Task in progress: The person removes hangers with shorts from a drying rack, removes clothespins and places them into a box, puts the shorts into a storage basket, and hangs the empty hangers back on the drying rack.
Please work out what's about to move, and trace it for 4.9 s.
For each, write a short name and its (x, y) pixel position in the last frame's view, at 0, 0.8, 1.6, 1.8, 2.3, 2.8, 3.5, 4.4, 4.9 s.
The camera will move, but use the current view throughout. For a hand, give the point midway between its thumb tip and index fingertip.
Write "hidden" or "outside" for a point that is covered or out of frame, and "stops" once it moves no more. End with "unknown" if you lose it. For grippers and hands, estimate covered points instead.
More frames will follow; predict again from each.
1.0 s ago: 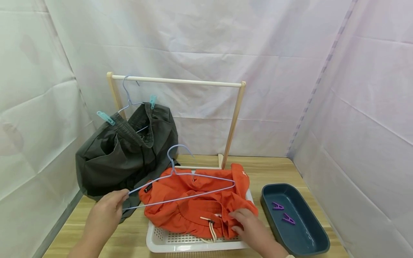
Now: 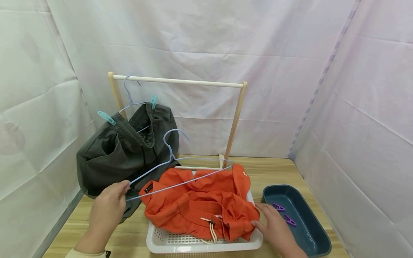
light blue wire hanger: (176, 172) (180, 147) (182, 131) (183, 127) (190, 119) (202, 116) (215, 112) (223, 119) (222, 122)
left hand: (126, 188) (131, 163) (136, 143) (139, 141) (151, 133) (163, 128) (179, 123) (190, 129) (190, 133)
right hand: (254, 217) (257, 224) stops

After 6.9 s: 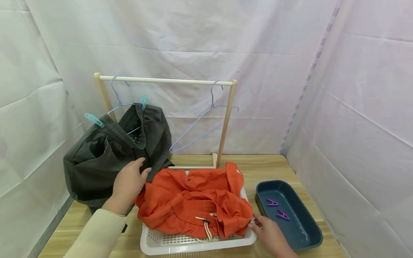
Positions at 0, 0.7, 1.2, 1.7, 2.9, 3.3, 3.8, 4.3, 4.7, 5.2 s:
left hand: (145, 165) (140, 186) (146, 189) (151, 188) (152, 191) (151, 188) (150, 187) (158, 184) (167, 191) (182, 201)
right hand: (251, 222) (259, 205) (251, 189) (241, 180) (236, 181) (238, 178) (237, 176) (237, 175) (231, 180) (228, 194)

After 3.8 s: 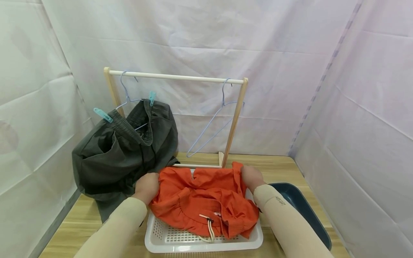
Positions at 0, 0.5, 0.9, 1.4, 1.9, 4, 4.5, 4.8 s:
orange shorts: (202, 200) (202, 199) (205, 200) (206, 199) (204, 201) (205, 208) stops
left hand: (156, 184) (164, 182) (173, 189) (187, 200) (191, 207) unknown
right hand: (244, 177) (244, 176) (238, 181) (235, 195) (227, 216) (231, 239) (228, 236) unknown

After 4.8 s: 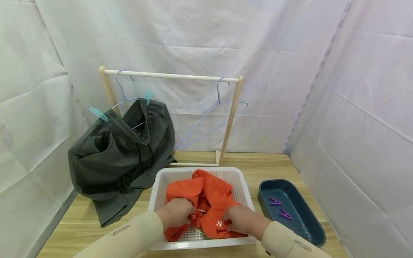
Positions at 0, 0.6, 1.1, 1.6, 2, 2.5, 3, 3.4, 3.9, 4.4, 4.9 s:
left hand: (189, 223) (188, 218) (185, 214) (181, 205) (174, 199) (161, 194) (148, 186) (134, 178) (116, 165) (98, 147) (86, 138)

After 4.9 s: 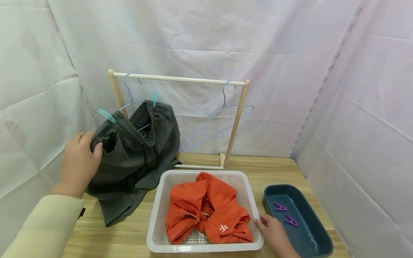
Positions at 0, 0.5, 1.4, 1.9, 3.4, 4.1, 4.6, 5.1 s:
dark gray shorts pinned to a blue hanger: (130, 154) (130, 154) (132, 154) (132, 154) (128, 151) (123, 154) (117, 161) (113, 171)
left hand: (94, 139) (95, 135) (94, 135) (95, 135) (79, 133) (62, 138) (49, 143) (44, 155)

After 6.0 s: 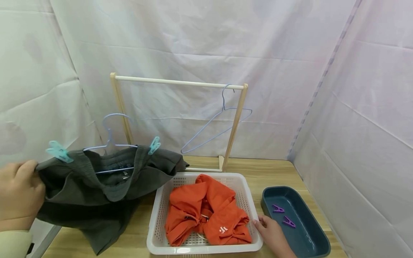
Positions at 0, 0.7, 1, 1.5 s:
dark gray shorts pinned to a blue hanger: hidden (114, 188) (124, 181) (138, 168)

